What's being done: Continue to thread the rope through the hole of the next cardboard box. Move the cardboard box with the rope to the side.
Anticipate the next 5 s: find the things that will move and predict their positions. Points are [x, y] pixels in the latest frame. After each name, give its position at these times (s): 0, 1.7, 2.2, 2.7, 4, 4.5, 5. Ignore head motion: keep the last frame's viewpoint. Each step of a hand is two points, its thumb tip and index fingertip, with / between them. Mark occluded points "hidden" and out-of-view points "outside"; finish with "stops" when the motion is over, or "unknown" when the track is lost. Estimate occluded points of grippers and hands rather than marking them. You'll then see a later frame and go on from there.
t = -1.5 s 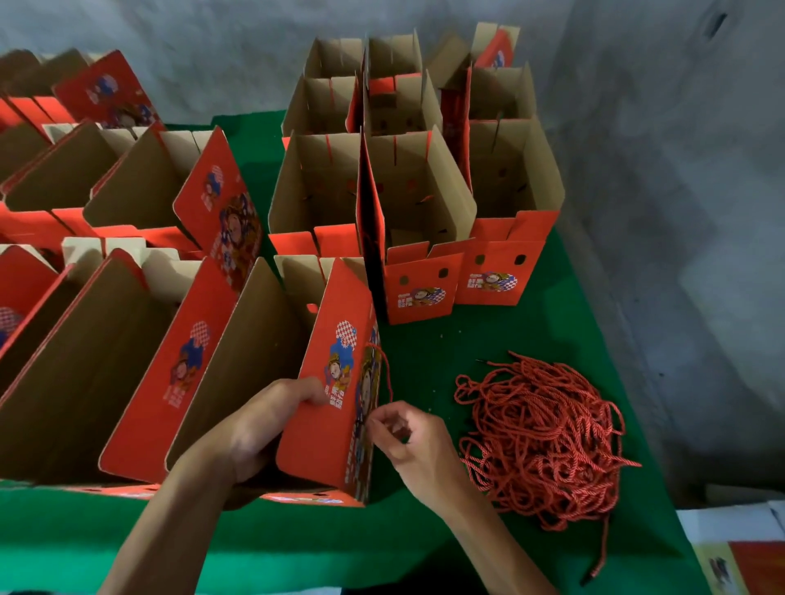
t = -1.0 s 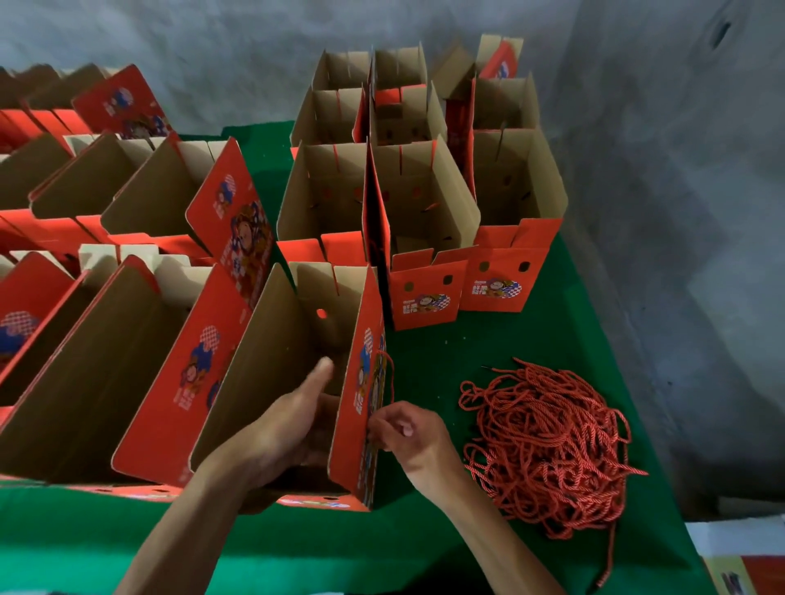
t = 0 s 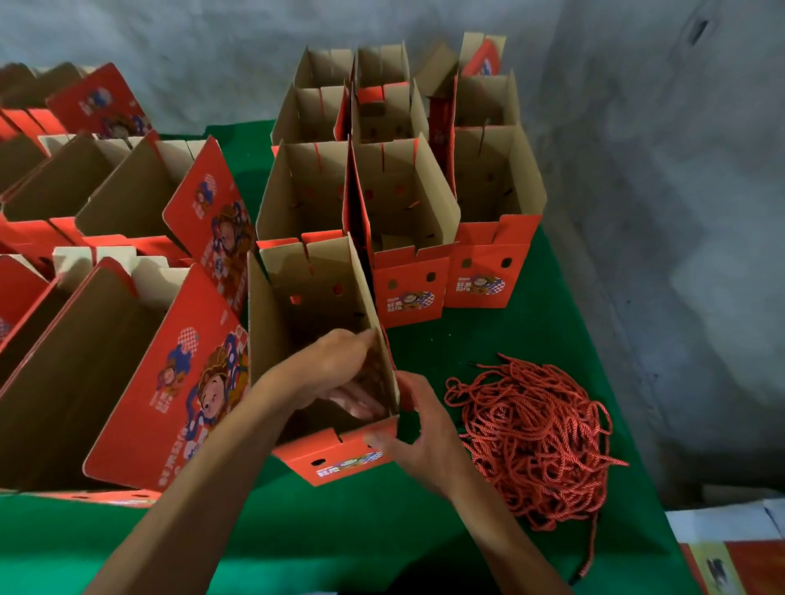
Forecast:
red cardboard fruit box: [325, 362] [380, 237] outside outside [360, 62] stops
red cardboard fruit box: [123, 380] [123, 380] [123, 380] [123, 380] [97, 376] [269, 416] [273, 415]
left hand: [377, 334]/[384, 366] [598, 332]/[589, 320] [463, 29]/[468, 19] [338, 104]/[354, 64] [211, 307]/[203, 310] [362, 342]/[373, 351] [370, 341]/[377, 351]
right hand: [369, 426]/[382, 376] [456, 403]/[464, 411] unknown

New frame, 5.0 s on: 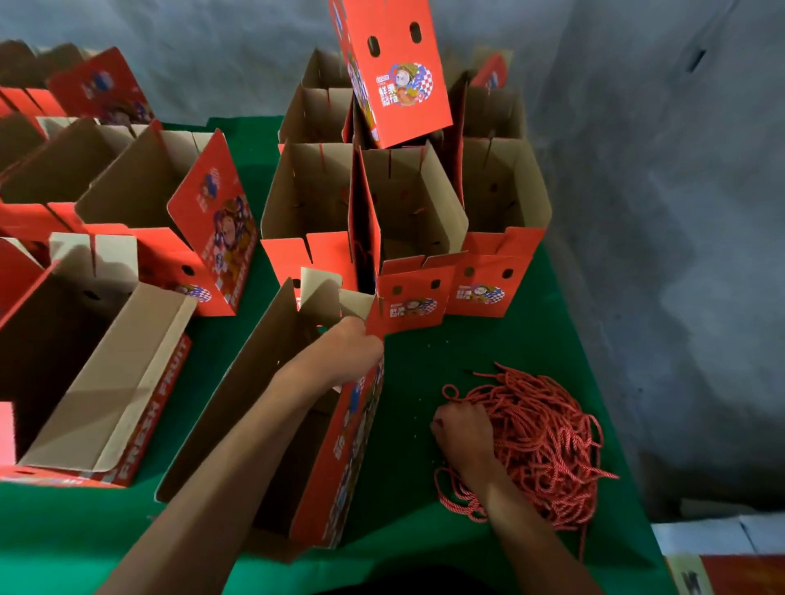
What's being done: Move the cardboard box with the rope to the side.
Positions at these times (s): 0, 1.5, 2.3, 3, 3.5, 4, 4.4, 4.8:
red cardboard fruit box: [282, 417] [268, 421] [259, 424] hidden hidden [242, 426] [246, 420] [247, 417]
short red rope: [451, 485] [383, 441] [406, 419] [416, 408] [413, 414] [389, 402] [395, 371] [397, 399]
left hand: [375, 345]/[381, 356] [325, 343]/[331, 349] [304, 356]/[310, 367] unknown
right hand: [439, 418]/[441, 421] [381, 480]/[390, 470] [362, 410]/[361, 414] [343, 379]/[343, 383] [335, 391]/[331, 386] [398, 404]/[401, 430] [398, 383]/[399, 386] [388, 459]/[384, 441]

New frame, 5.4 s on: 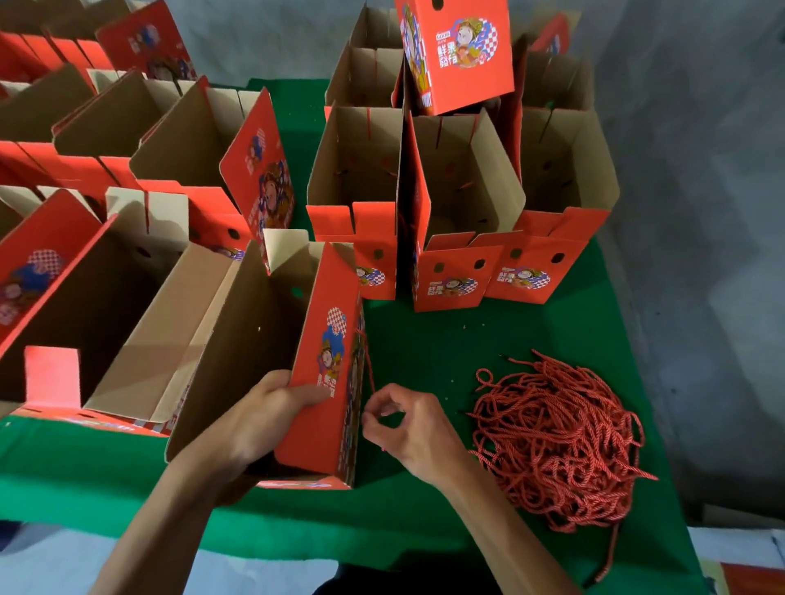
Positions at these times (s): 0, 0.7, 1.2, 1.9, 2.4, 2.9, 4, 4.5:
red cardboard fruit box: [282, 368] [284, 362] [291, 363] [291, 369] [367, 358] [392, 348] [343, 379] [326, 384]
short red rope: [370, 374] [369, 405] [371, 358] [373, 367] hidden hidden hidden hidden
short red rope: hidden hidden hidden hidden hidden hidden [485, 380] [440, 383]
left hand: [336, 394]/[334, 394] [339, 408]/[337, 421] [367, 406]/[362, 396] [216, 363]/[260, 341] [298, 379]/[308, 367] [419, 361]/[397, 360] [404, 364]/[403, 367] [373, 345]/[368, 349]
right hand: [359, 421]/[365, 420] [353, 405]/[357, 408] [368, 385]/[365, 393] [437, 400]/[438, 410] [446, 379]/[447, 365] [509, 377]/[518, 365] [410, 353]/[408, 339] [457, 393]/[468, 414]

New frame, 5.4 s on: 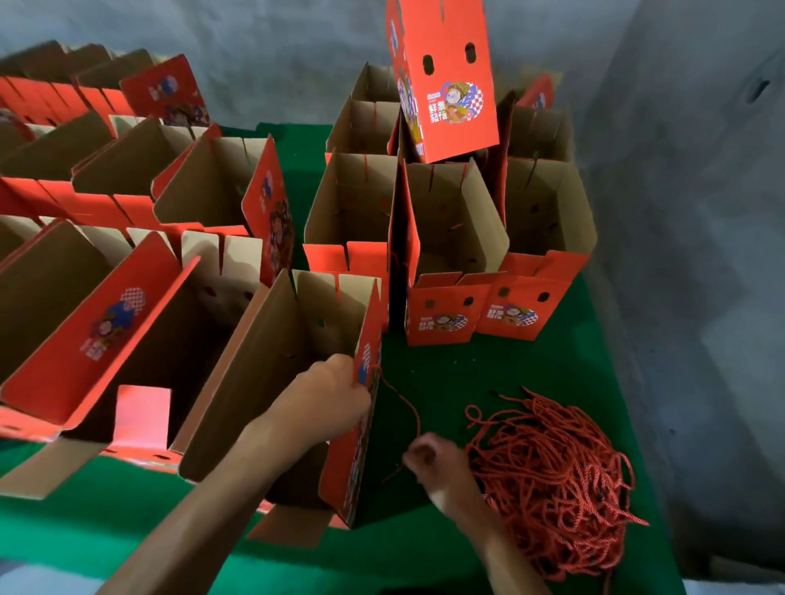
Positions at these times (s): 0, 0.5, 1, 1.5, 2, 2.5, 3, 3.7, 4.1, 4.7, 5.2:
red cardboard fruit box: [294, 399] [291, 404] [300, 400] [304, 403] [304, 400] [300, 401] [347, 373] [377, 355] [379, 361] [391, 336] [375, 89]
short red rope: [415, 417] [409, 412] [385, 420] [389, 414] [382, 401] [375, 392] hidden hidden hidden hidden hidden
left hand: [366, 388]/[358, 380] [361, 390]/[353, 394] [352, 387]/[358, 412] [361, 385]/[367, 413] [358, 448]/[354, 438] [364, 434]/[357, 427] [435, 444]/[437, 445] [460, 396]/[446, 407] [305, 274]/[310, 262] [263, 228]/[294, 246] outside
right hand: [405, 459]/[409, 458] [383, 490]/[386, 486] [363, 451]/[365, 454] [364, 452]/[369, 459] [370, 441]/[367, 444] [350, 512]/[363, 437] [426, 447]/[440, 444] [416, 483]/[404, 447] [431, 477]/[407, 446] [430, 463]/[435, 433] [373, 290]/[385, 256]

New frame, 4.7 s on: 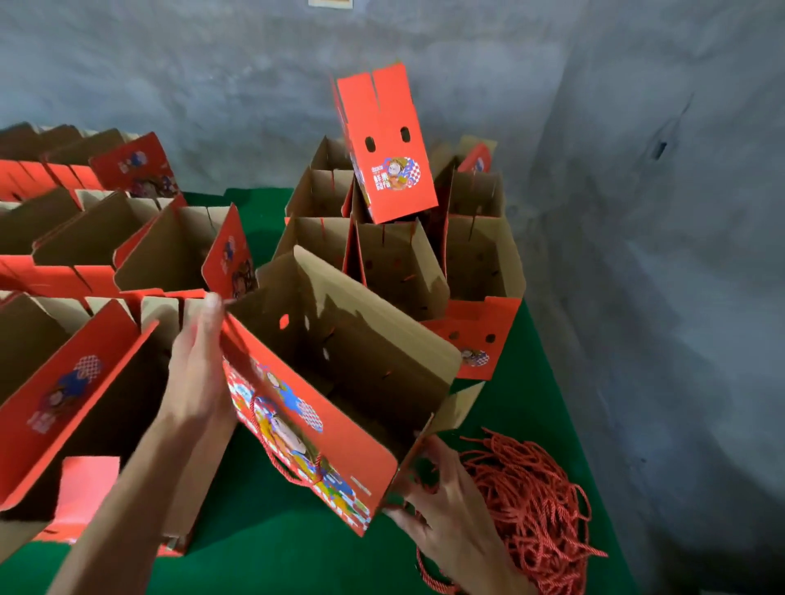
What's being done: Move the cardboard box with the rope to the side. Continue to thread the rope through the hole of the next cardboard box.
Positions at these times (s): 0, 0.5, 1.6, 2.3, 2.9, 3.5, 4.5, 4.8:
red cardboard fruit box: [337, 386] [312, 196] [304, 171] [275, 213] stops
red cardboard fruit box: [123, 423] [123, 423] [123, 423] [123, 423] [126, 435] [188, 473] [211, 474] [221, 474]
short red rope: hidden hidden hidden hidden hidden [388, 520] [347, 485] [337, 490]
left hand: [213, 297]/[245, 309] outside [266, 167]/[239, 134] [235, 316]/[210, 284] [245, 381]/[247, 359] [279, 430]/[292, 374] [314, 448]/[294, 385] [332, 435]/[298, 385]
right hand: [382, 509]/[387, 478] [310, 346]/[319, 316] [348, 308]/[354, 282] [367, 388]/[367, 377] [387, 475]/[399, 449] [388, 527]/[399, 529] [350, 451]/[337, 467] [328, 437]/[315, 437]

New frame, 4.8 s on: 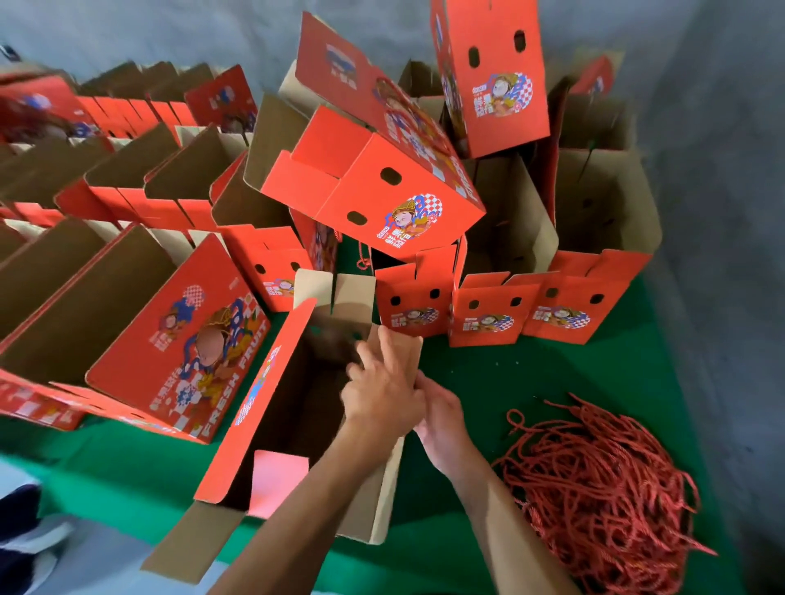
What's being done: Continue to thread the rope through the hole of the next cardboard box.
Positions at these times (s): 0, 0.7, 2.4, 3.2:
red cardboard fruit box: [313, 411] [315, 415] [417, 426] [418, 429]
short red rope: [415, 436] [390, 444] hidden hidden
left hand: [413, 384]/[379, 330] [337, 363]/[348, 370] [434, 385]/[440, 396] [477, 388]/[469, 340]
right hand: [407, 385]/[394, 382] [382, 389]/[379, 389] [418, 461]/[413, 461] [502, 428]/[482, 442]

